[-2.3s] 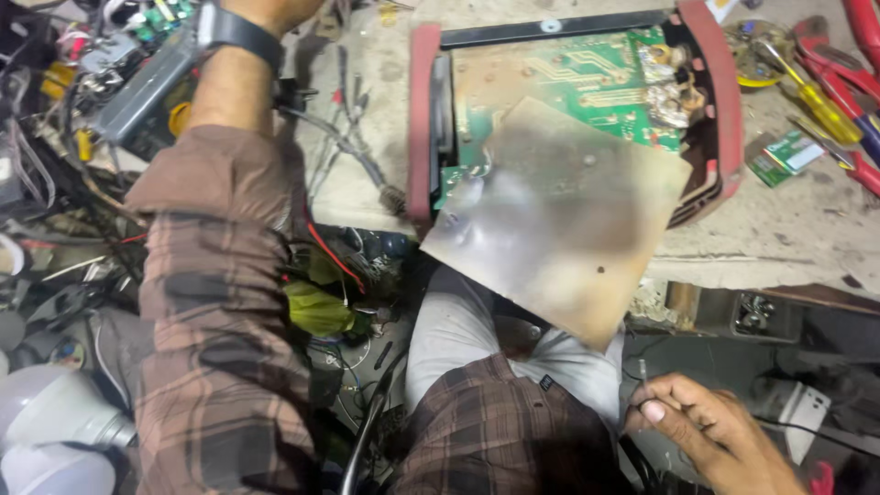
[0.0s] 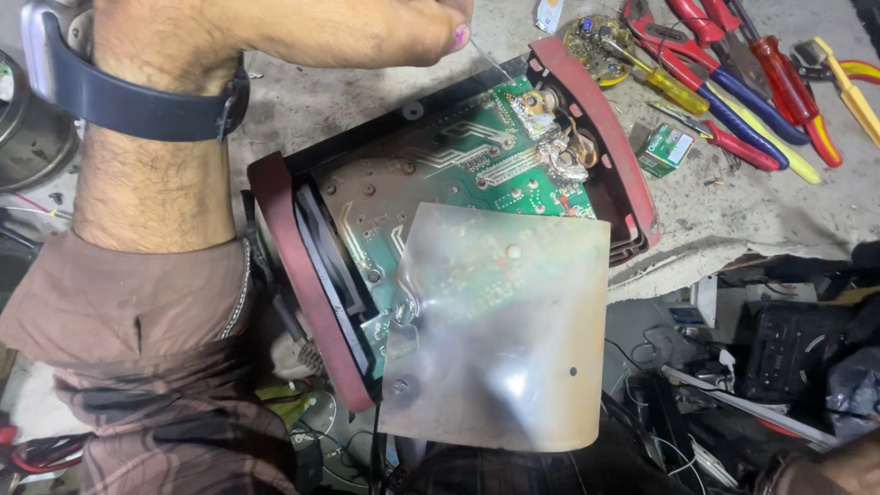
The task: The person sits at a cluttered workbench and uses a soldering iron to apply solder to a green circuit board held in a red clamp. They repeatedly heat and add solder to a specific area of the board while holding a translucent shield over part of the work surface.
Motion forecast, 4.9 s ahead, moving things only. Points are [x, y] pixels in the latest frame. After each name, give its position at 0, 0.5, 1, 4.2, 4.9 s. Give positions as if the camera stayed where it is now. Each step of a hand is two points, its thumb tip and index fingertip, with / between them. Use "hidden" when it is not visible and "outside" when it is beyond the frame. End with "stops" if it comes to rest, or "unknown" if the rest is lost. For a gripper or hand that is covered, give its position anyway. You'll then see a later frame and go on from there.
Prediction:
soldering iron with pale blue handle: hidden [716, 174] [697, 164] [701, 169] [689, 178]

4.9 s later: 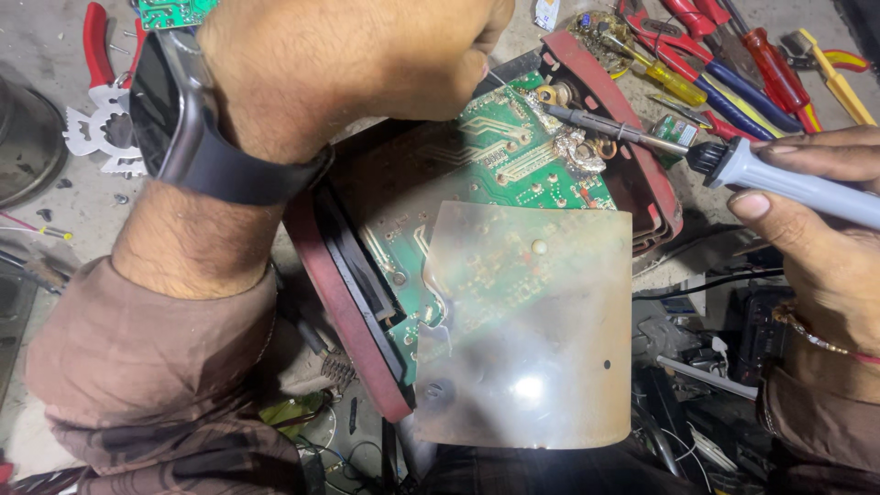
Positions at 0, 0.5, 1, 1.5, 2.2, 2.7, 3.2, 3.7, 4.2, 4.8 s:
thin solder wire: [499, 80] [511, 97] hidden hidden hidden hidden hidden hidden hidden hidden
left hand: [471, 46]/[466, 36] [450, 45]/[484, 34] [453, 51]/[487, 48] [480, 50]/[510, 37] [473, 51]/[516, 35] [485, 68]/[512, 50] [475, 57]/[514, 40] [483, 67]/[507, 50] stops

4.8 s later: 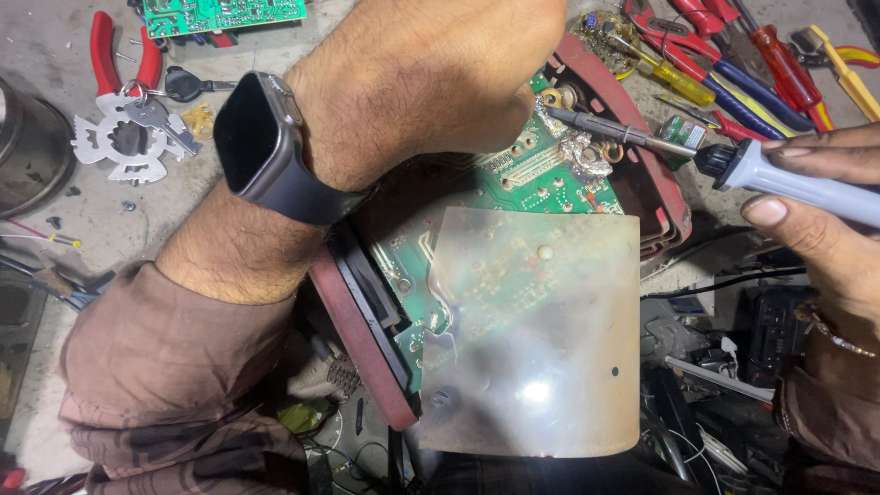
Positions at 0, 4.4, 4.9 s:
right hand: [760, 203]/[789, 170] [782, 195]/[785, 178] [797, 194]/[803, 174]

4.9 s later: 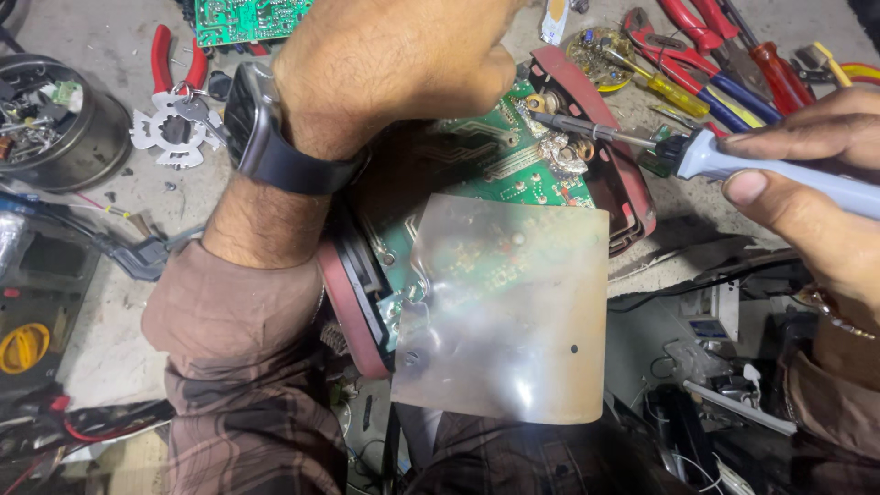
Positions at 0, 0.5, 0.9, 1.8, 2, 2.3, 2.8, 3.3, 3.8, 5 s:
soldering iron with pale blue handle: [681, 151] [712, 125] [715, 118] [719, 115] [718, 115] [718, 113] [719, 111] [717, 110] [715, 108] hidden
right hand: [739, 183]/[747, 166] [780, 159]/[784, 137] [785, 141]/[790, 125] [795, 148]/[794, 123] [799, 149]/[796, 123] [792, 143]/[794, 117] stops

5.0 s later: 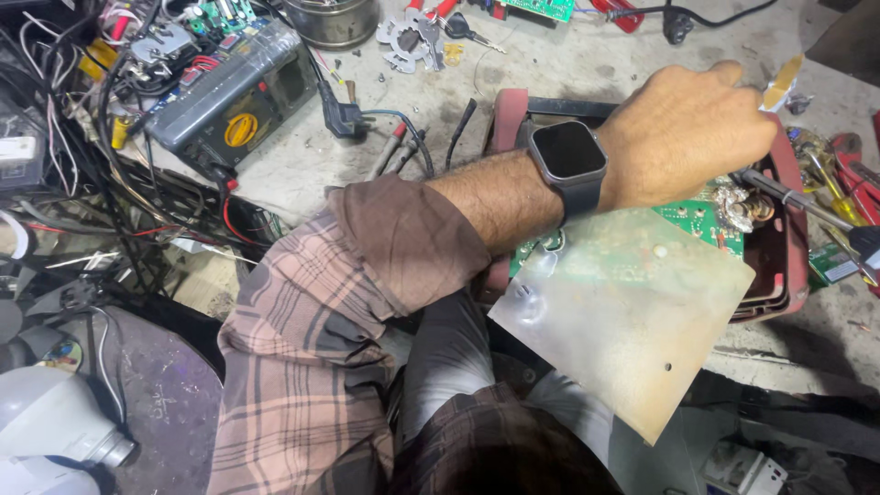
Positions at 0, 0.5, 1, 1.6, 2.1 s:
left hand: [702, 152]/[723, 140] [784, 92]/[786, 65] [709, 111]/[749, 98] [695, 129]/[698, 121] [691, 134]/[700, 122]

